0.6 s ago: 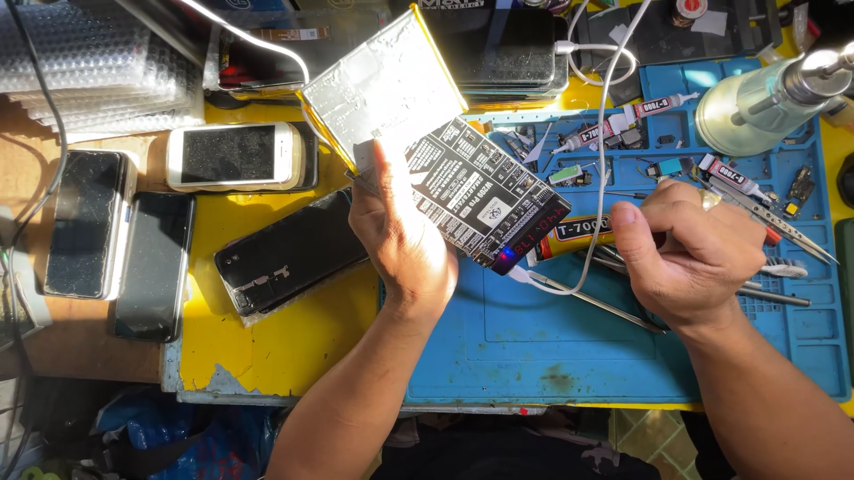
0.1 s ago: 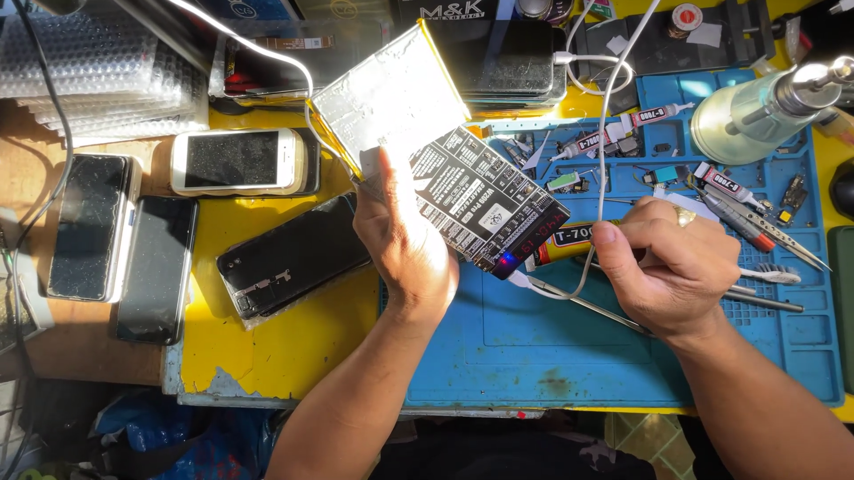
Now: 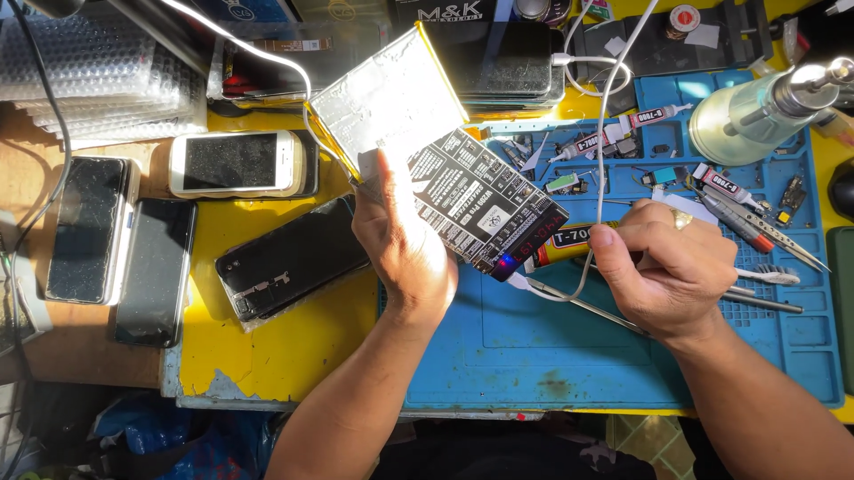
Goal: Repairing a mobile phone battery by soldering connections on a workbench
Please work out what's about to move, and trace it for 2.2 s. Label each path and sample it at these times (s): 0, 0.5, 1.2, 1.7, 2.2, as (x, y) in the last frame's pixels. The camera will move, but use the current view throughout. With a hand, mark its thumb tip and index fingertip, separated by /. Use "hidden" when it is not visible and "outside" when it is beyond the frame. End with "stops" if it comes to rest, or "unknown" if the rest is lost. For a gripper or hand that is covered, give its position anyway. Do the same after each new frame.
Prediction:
silver battery with yellow edges: (387, 101) (361, 99) (365, 100) (339, 99) (346, 94)
black battery activation board: (480, 204) (474, 195) (483, 198) (460, 188) (467, 189)
white charging cable: (600, 181) (595, 176) (556, 178) (585, 175) (596, 175)
left hand: (380, 159)/(398, 138) (362, 161)/(374, 131) (367, 157)/(383, 131) (343, 153)/(355, 127) (348, 156)/(371, 137)
right hand: (597, 222)/(614, 257) (523, 275)/(543, 254) (508, 284)/(530, 271) (524, 277)/(525, 256) (515, 279)/(523, 264)

